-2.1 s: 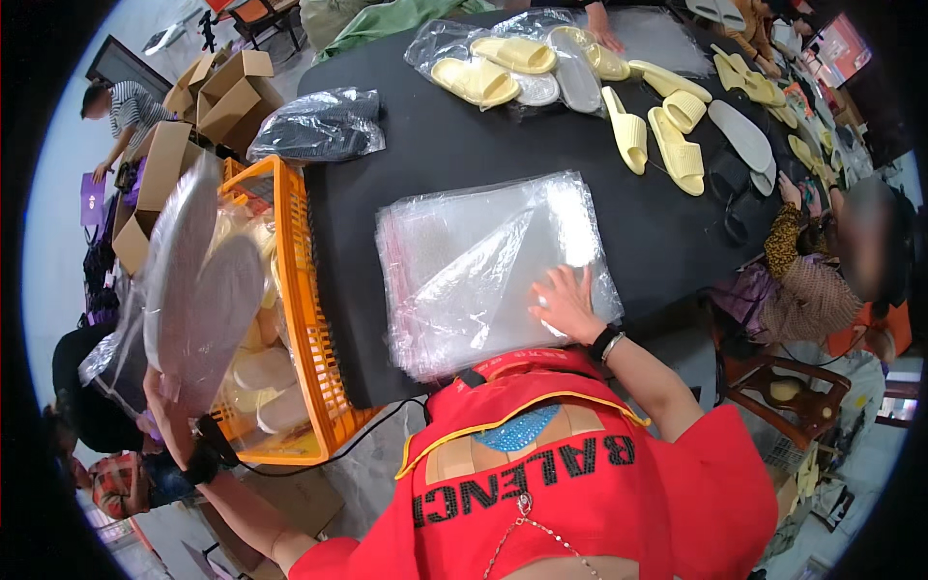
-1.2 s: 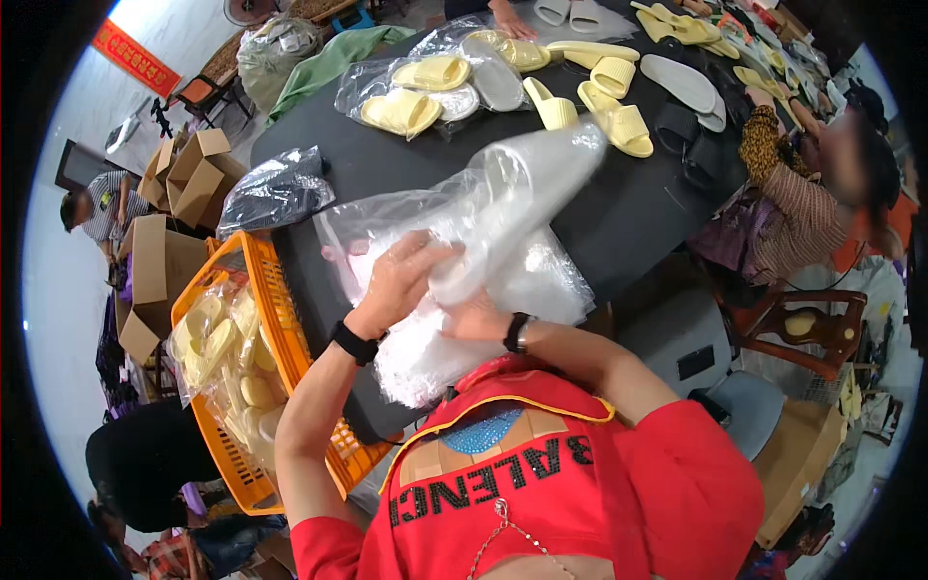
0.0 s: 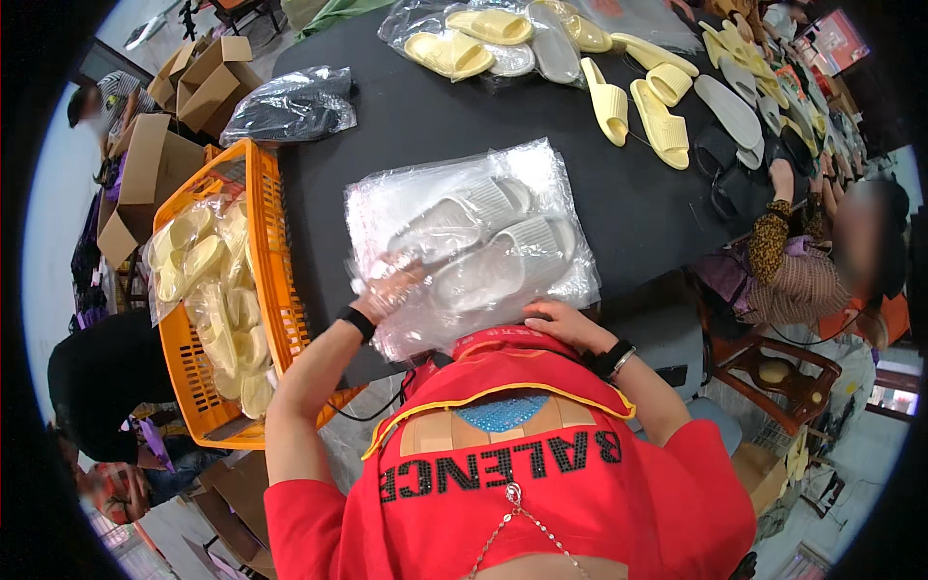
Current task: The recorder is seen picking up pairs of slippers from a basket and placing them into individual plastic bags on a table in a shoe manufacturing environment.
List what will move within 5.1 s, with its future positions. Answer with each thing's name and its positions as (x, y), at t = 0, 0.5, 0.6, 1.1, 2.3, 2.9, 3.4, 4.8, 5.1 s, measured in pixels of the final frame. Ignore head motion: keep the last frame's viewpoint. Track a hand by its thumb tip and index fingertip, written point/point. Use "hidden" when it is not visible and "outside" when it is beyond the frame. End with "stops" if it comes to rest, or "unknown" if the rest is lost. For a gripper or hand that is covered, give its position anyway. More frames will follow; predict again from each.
pair of gray slippers: (483, 246) (476, 240) (476, 241) (482, 250) (468, 251) (468, 256) (471, 256) (300, 226) (408, 160)
left hand: (415, 288)/(428, 271) (428, 253)/(438, 216) (445, 262)/(456, 229) (431, 292)/(452, 250) (461, 252)/(465, 242) (456, 255)/(464, 244) (461, 254)/(466, 245) (283, 241)/(281, 230) (354, 182)/(351, 164)
right hand: (529, 325)/(526, 313) (567, 259)/(578, 238) (561, 261)/(574, 236) (564, 263)/(577, 249) (575, 285)/(576, 273) (540, 181)/(542, 184) (552, 180)/(553, 183) (514, 303)/(504, 266) (516, 297)/(511, 261)

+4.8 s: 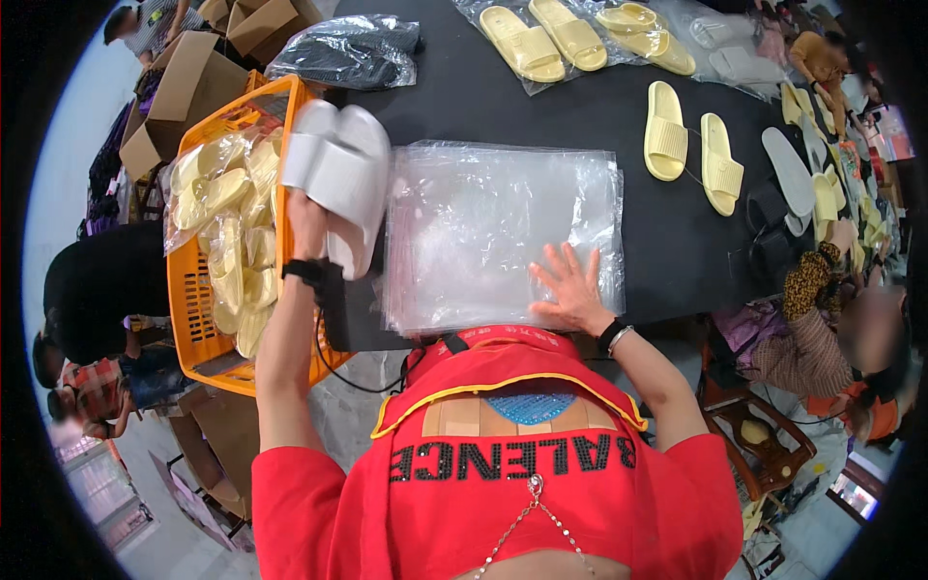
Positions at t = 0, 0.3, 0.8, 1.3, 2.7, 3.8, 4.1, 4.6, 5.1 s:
pair of gray slippers: (338, 177) (469, 140) (446, 198) (463, 214) (533, 93) (726, 105) stops
clear plastic bag: (502, 238) (502, 238) (447, 224) (471, 238) hidden hidden hidden hidden hidden
left hand: (317, 191)/(317, 178) (412, 157)/(414, 137) (440, 212)/(441, 199) (460, 224)/(460, 214) (480, 104)/(487, 85) (394, 196)/(411, 202) (427, 145)/(413, 128) (520, 184)/(530, 163) (504, 178)/(501, 160)
right hand: (535, 306)/(534, 268) (539, 301)/(543, 264) (540, 304)/(567, 256) (560, 275)/(566, 255) (530, 306)/(557, 265) (605, 227)/(624, 216) (615, 226)/(629, 220) (607, 237)/(627, 228) (589, 238)/(624, 224)

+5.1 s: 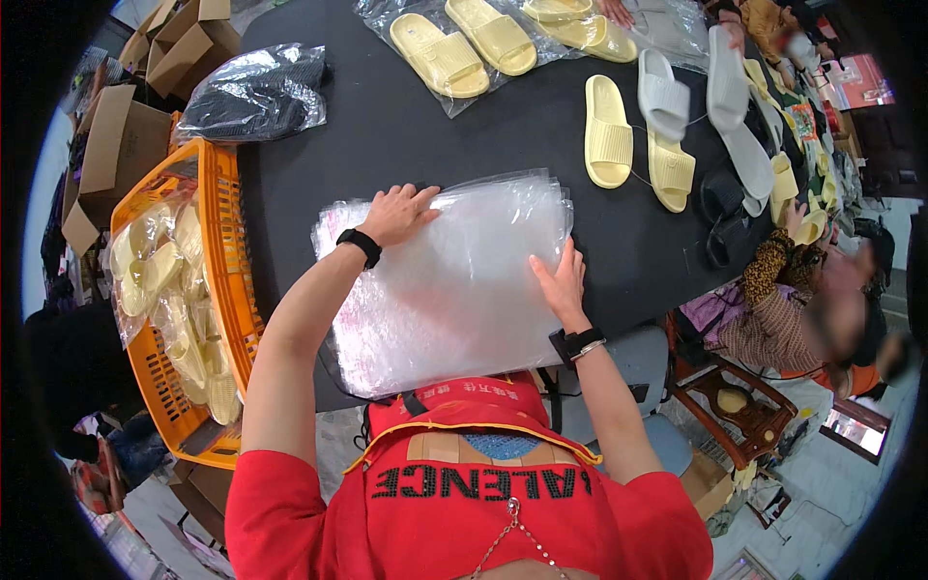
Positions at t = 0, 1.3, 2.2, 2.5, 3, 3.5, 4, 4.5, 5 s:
left hand: (435, 213)/(430, 190) (318, 227)/(307, 216) (416, 223)/(414, 198) (424, 226)/(418, 205) (434, 230)/(434, 215) (433, 224)/(430, 218) (423, 211)/(427, 186) (426, 216)/(411, 193) (418, 246)/(417, 209)
right hand: (534, 261)/(571, 238) (543, 251)/(566, 225) (550, 300)/(569, 276) stops

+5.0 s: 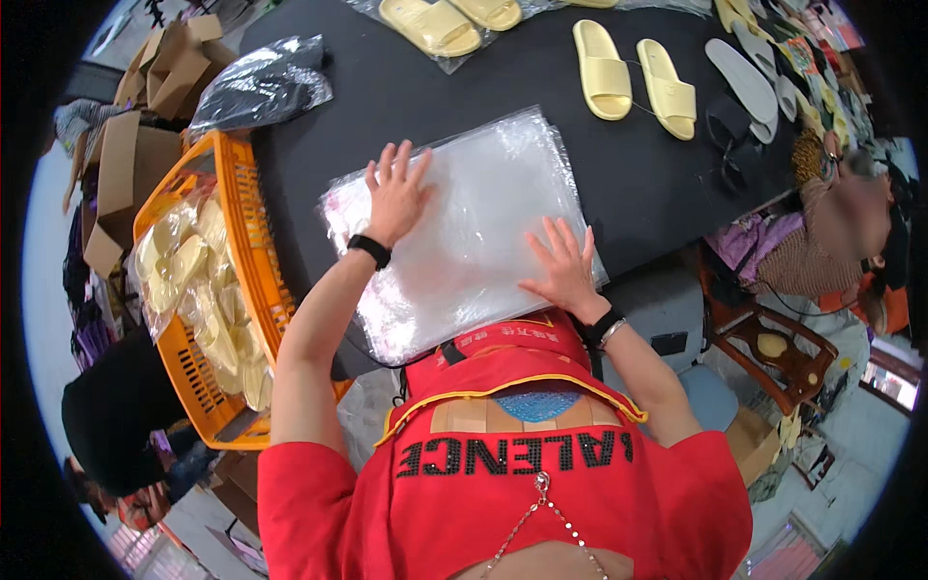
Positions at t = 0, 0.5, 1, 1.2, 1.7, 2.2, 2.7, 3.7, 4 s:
pair of yellow slippers: hidden hidden hidden hidden hidden (223, 348) (154, 343) (254, 114) (500, 260)
clear plastic bag: hidden hidden hidden hidden hidden (224, 349) (158, 329) (209, 131) (473, 263)
gray slippers in a clear bag: hidden hidden (259, 393) (259, 393) (259, 393) (259, 393) (190, 358) (228, 314) (228, 314)
left hand: (432, 195)/(426, 159) (437, 305)/(428, 249) (428, 300)/(423, 256) (278, 292)/(262, 268) (287, 300)/(271, 293) (197, 347)/(197, 342) (108, 365)/(107, 356) unknown
right hand: (525, 281)/(532, 234) (521, 301)/(520, 242) (531, 289)/(528, 230) unknown

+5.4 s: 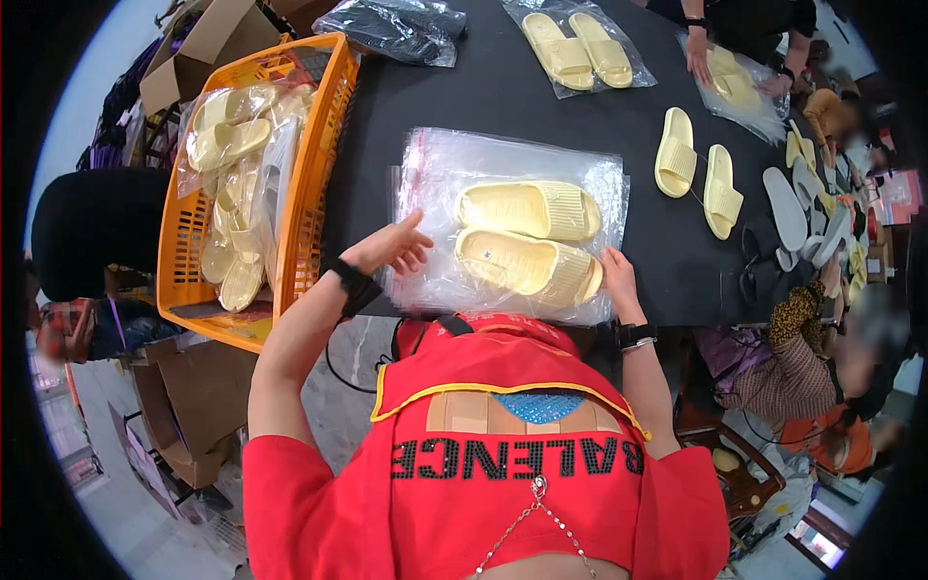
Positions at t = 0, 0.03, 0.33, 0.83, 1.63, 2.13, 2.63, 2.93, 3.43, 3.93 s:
pair of yellow slippers: (528, 238) (528, 238) (528, 238) (530, 239) (450, 211) (397, 199) (492, 137) (534, 201) (506, 235) (444, 234)
left hand: (418, 215)/(432, 252) (429, 220)/(437, 250) (436, 240)/(460, 225) (474, 244)/(494, 222) (441, 228)/(450, 213) (380, 207)/(383, 197) (463, 152)/(462, 133) (535, 200)/(535, 194) (497, 243)/(501, 233) (425, 244)/(429, 233)
right hand: (602, 252)/(602, 250) (600, 252)/(601, 250) (593, 254)/(595, 248) (595, 254)/(593, 251) (600, 248)/(595, 251) (612, 249)/(607, 251) (606, 246)/(602, 247) (598, 250)/(594, 250) (603, 238)/(598, 239) (593, 283)/(596, 277)

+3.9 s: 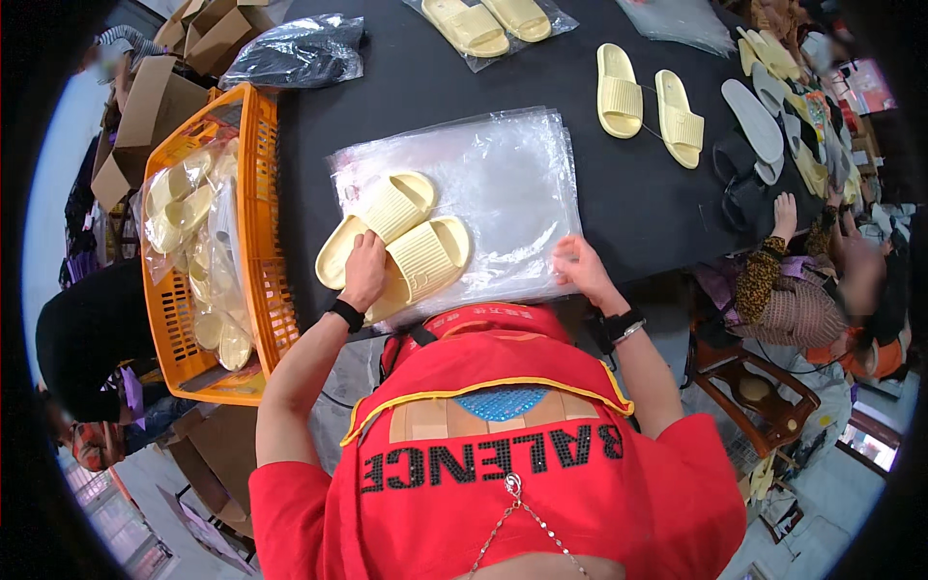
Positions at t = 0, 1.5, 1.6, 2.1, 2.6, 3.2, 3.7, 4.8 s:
pair of yellow slippers: (396, 244) (569, 73) (673, 44) (717, 83) stops
gray slippers in a clear bag: (226, 254) (226, 254) (226, 254) (226, 254) (225, 243) (343, 93) (461, 206) (465, 208)
left hand: (381, 258)/(382, 247) (534, 99)/(550, 73) (608, 97)/(637, 54) (309, 166)/(309, 149) (221, 256)/(220, 253) (260, 189)/(273, 167) (354, 264)/(364, 272) (428, 250)/(446, 215)
right hand: (560, 250)/(562, 242) (506, 281)/(514, 240) (504, 280)/(512, 239) (525, 279)/(532, 237) (530, 277)/(537, 234) (517, 278)/(525, 238) (559, 238)/(556, 216) (550, 231)/(555, 216)

